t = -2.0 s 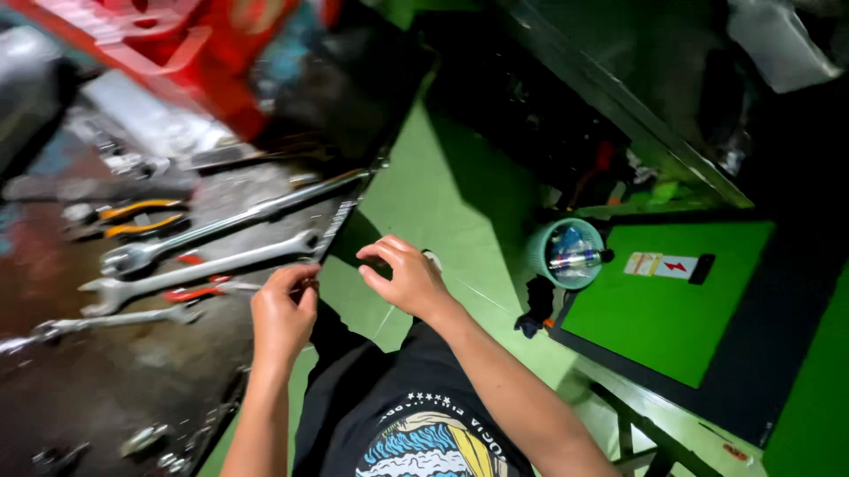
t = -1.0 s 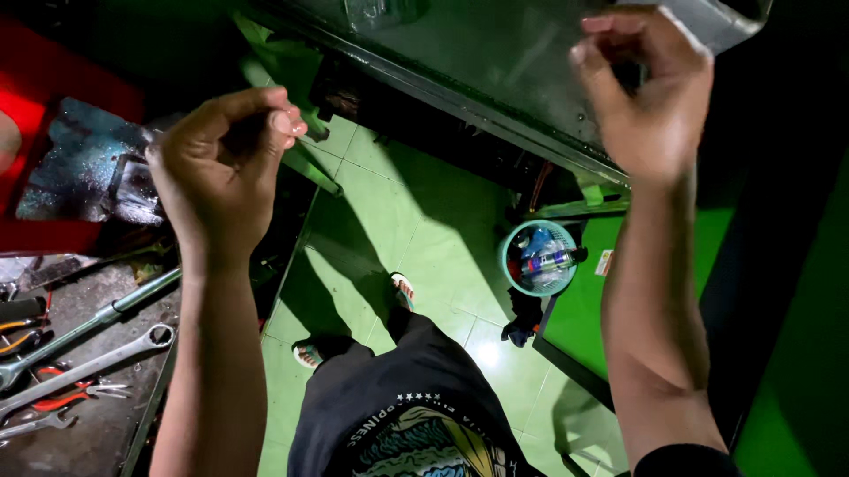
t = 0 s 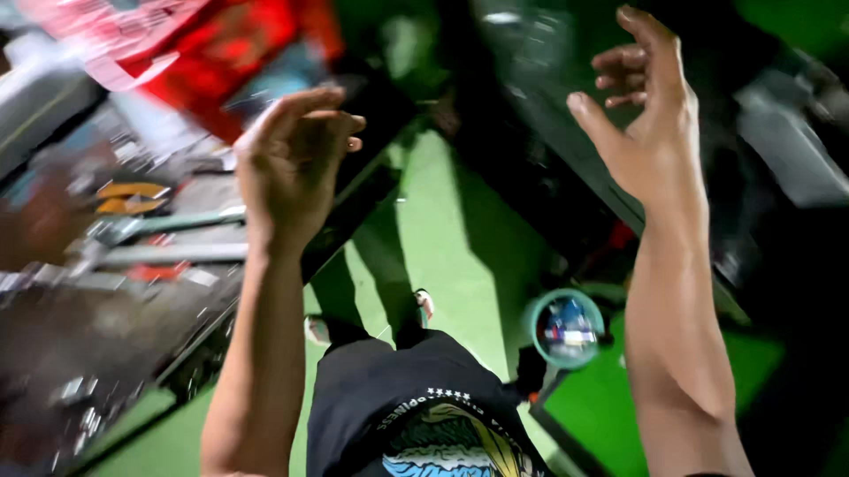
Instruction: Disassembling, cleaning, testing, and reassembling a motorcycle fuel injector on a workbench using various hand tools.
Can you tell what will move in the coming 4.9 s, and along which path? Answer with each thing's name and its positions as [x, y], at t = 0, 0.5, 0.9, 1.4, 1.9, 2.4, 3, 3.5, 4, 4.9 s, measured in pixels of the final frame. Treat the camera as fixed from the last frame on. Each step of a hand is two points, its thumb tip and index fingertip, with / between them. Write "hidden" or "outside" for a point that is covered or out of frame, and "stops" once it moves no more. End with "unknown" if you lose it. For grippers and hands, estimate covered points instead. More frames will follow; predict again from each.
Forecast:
red-handled needle-nose pliers: [162, 272] [162, 272] [172, 271] [156, 249] [157, 259] [42, 339] outside outside outside outside
left hand: [345, 119]/[339, 106] outside outside outside outside outside outside outside outside outside
right hand: [577, 100]/[622, 26] [173, 248]/[164, 227] [209, 288]/[212, 269] [174, 242]/[175, 232] [190, 258]/[166, 239] [76, 347]/[71, 335] outside outside outside [26, 386]/[17, 415]

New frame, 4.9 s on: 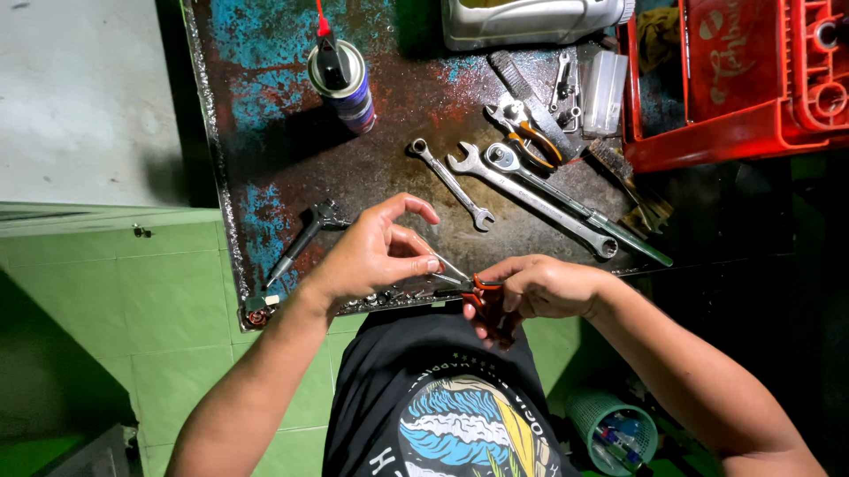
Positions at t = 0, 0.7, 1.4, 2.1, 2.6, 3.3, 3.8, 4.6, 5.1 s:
red-handled needle-nose pliers: [475, 289] [481, 287] [486, 287] [538, 236] stops
black fuel injector body: [304, 237] [304, 237] [304, 237] [304, 237] [304, 237] [304, 237] [304, 237] [368, 239] [482, 275]
silver injector cap nut: hidden hidden hidden hidden [390, 266] [414, 272] [415, 277] [342, 259] [412, 291]
tiny metal shim: [436, 265] [443, 266] [446, 266] [446, 246] [446, 257] [423, 268] hidden hidden hidden
left hand: [438, 270]/[438, 223] [444, 268]/[441, 227] [446, 268]/[443, 233] [446, 248]/[445, 213] [380, 258]/[397, 237] [414, 286]/[417, 261] [419, 289]/[415, 267] [371, 263]/[362, 251] [440, 282]/[433, 283]
right hand: [512, 308]/[472, 316] [513, 305]/[479, 316] [512, 303]/[482, 312] [490, 251]/[488, 224] [443, 259]/[445, 248] [425, 274]/[429, 268] [446, 271]/[436, 262] [419, 277]/[415, 259] [469, 279]/[466, 264]

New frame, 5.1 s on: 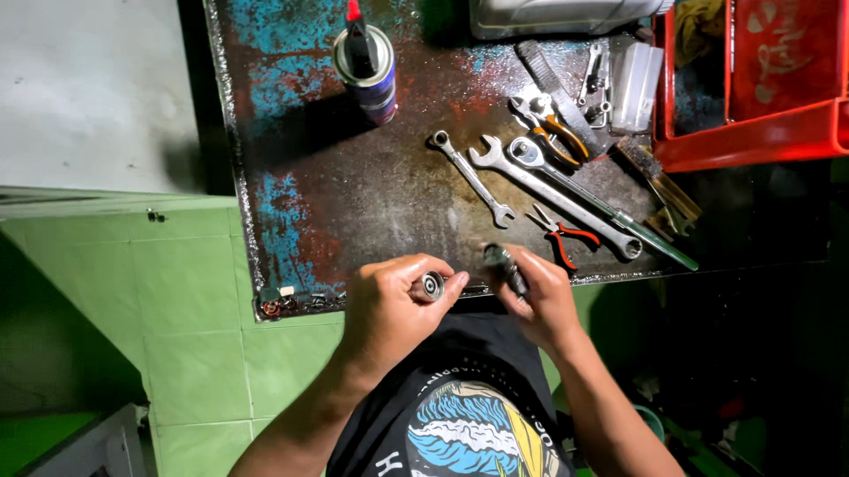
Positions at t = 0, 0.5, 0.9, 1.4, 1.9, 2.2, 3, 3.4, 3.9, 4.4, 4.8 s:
black fuel injector body: [504, 272] [517, 298] [497, 337] [577, 277] [522, 264] [512, 279] [494, 254] [488, 266] [496, 267] [490, 233] [491, 233]
silver injector cap nut: [428, 285] [441, 288] [450, 296] [453, 298] [446, 291] [445, 288] [459, 264] [451, 267] [453, 249] [444, 246] [448, 243]
left hand: [460, 278]/[452, 278] [471, 280]/[457, 283] [477, 295]/[463, 298] [489, 295]/[466, 297] [485, 296]/[467, 291] [450, 292]/[462, 282] [435, 271]/[440, 262] [429, 251]/[433, 259] [443, 218]/[437, 230] [424, 259]/[431, 263] [432, 251]/[431, 249]
right hand: [487, 275]/[485, 259] [488, 315]/[492, 283] [472, 296]/[460, 299] [511, 290]/[524, 291] [510, 307]/[524, 230] [488, 346]/[511, 247] [466, 304]/[480, 225] [470, 239]/[499, 291] [481, 232]/[466, 260] [464, 271]/[466, 219] [453, 286]/[472, 206]

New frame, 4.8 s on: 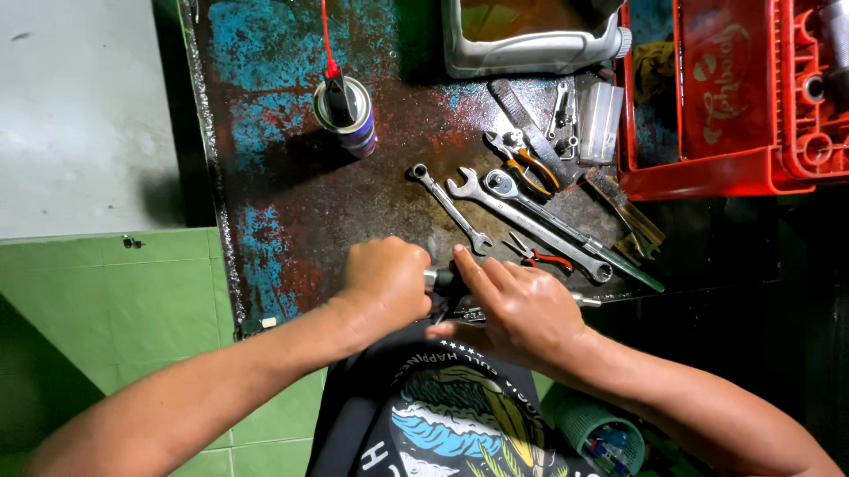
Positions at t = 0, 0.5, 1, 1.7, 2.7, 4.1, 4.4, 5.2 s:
black fuel injector body: [471, 282] [474, 264] [462, 265] [449, 253] [451, 223] [448, 255] [439, 204] [367, 255]
silver injector cap nut: [431, 278] [436, 260] [428, 255] [419, 249] [414, 220] [423, 240] [412, 203] [368, 308]
left hand: [416, 286]/[415, 283] [412, 263]/[412, 248] [425, 233]/[423, 236] [416, 246]/[409, 244] [408, 230]/[405, 221] [412, 213]/[410, 217] [424, 216]/[421, 185] [386, 258]/[390, 249]
right hand: [437, 325]/[453, 249] [452, 289]/[454, 249] [442, 263]/[467, 272] [425, 245]/[439, 249] [427, 212]/[447, 226] [423, 213]/[432, 264] [429, 234]/[438, 221] [449, 226]/[443, 218]

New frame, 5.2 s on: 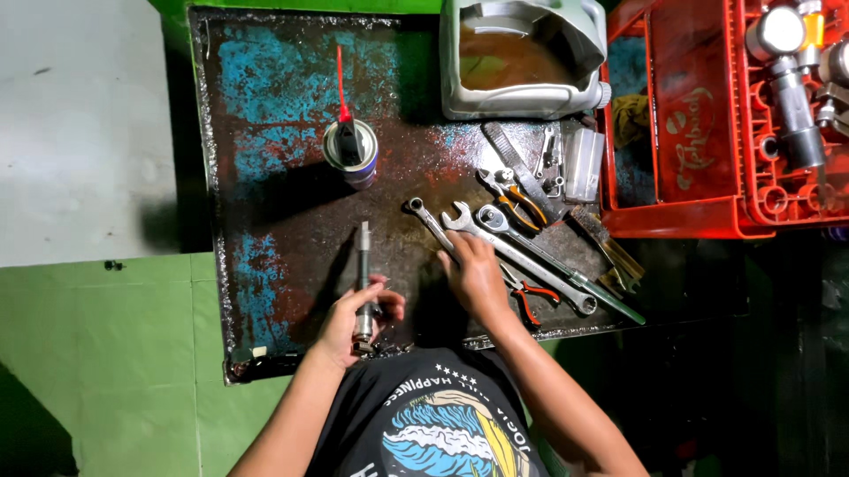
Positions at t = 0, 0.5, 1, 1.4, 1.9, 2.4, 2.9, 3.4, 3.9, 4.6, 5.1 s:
small combination wrench: [444, 240] [401, 296] [421, 286] [416, 286] [416, 289] [414, 292] [416, 292] [420, 288] [408, 292] [408, 288] [400, 288]
large combination wrench: [521, 260] [521, 260] [509, 255] [518, 320] [504, 305] [489, 307] [483, 323] [482, 309] [518, 293] [518, 266] [518, 266]
black fuel injector body: [363, 281] [357, 260] [369, 261] [369, 261] [368, 259] [368, 259] [373, 250] [373, 247] [370, 265] [419, 302] [347, 285]
silver injector cap nut: [362, 334] [371, 324] [378, 316] [375, 315] [374, 313] [371, 315] [369, 320] [368, 324] [367, 328] [426, 320] [361, 292]
left hand: [383, 285]/[386, 275] [376, 286]/[367, 270] [388, 277]/[373, 279] [382, 275]/[368, 278] [381, 276]/[368, 278] [379, 275]/[368, 280] [381, 236]/[375, 241] [380, 233]/[372, 243] [382, 260]/[367, 275] [425, 274]/[430, 294] [345, 268]/[343, 255]
right hand: [445, 255]/[439, 246] [413, 311]/[421, 307] [507, 267]/[507, 244] [473, 328]/[481, 323] [473, 318]/[465, 313] [459, 318]/[443, 308] [526, 333]/[550, 333] [516, 319]/[546, 319] [565, 315]/[593, 318] [470, 303]/[477, 287] [424, 301]/[419, 283]

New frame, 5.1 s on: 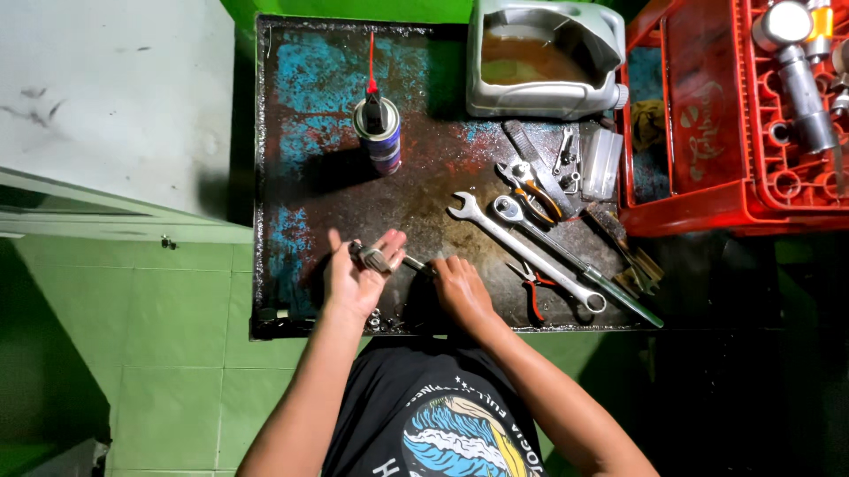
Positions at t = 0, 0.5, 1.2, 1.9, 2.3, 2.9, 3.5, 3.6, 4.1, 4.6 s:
small combination wrench: [414, 264] [422, 243] [426, 261] [430, 268] [427, 264] [421, 254] [426, 261] [426, 256] [422, 250] [418, 242]
large combination wrench: [528, 253] [528, 253] [528, 253] [496, 265] [511, 257] [467, 258] [500, 290] [526, 281] [536, 250] [536, 250]
black fuel injector body: [365, 253] [371, 226] [393, 234] [399, 237] [396, 235] [393, 233] [394, 237] [397, 235] [388, 231] [404, 242]
silver injector cap nut: [377, 261] [380, 225] [400, 221] [413, 224] [408, 222] [403, 219] [403, 222] [404, 219] [396, 213] [419, 230]
left hand: [364, 235]/[364, 226] [350, 210]/[368, 218] [409, 241]/[395, 237] [408, 242]/[399, 230] [409, 237]/[397, 228] [404, 234]/[392, 227] [408, 239]/[393, 225] [411, 237]/[395, 221] [399, 226]/[384, 216] [421, 241]/[420, 238]
right hand: [437, 284]/[434, 266] [435, 278]/[432, 254] [460, 257]/[461, 255] [456, 251]/[469, 267] [478, 261]/[483, 257] [509, 295]/[533, 304] [546, 331]/[556, 327] [563, 328]/[574, 325] [424, 259]/[425, 240] [428, 221]/[422, 210]

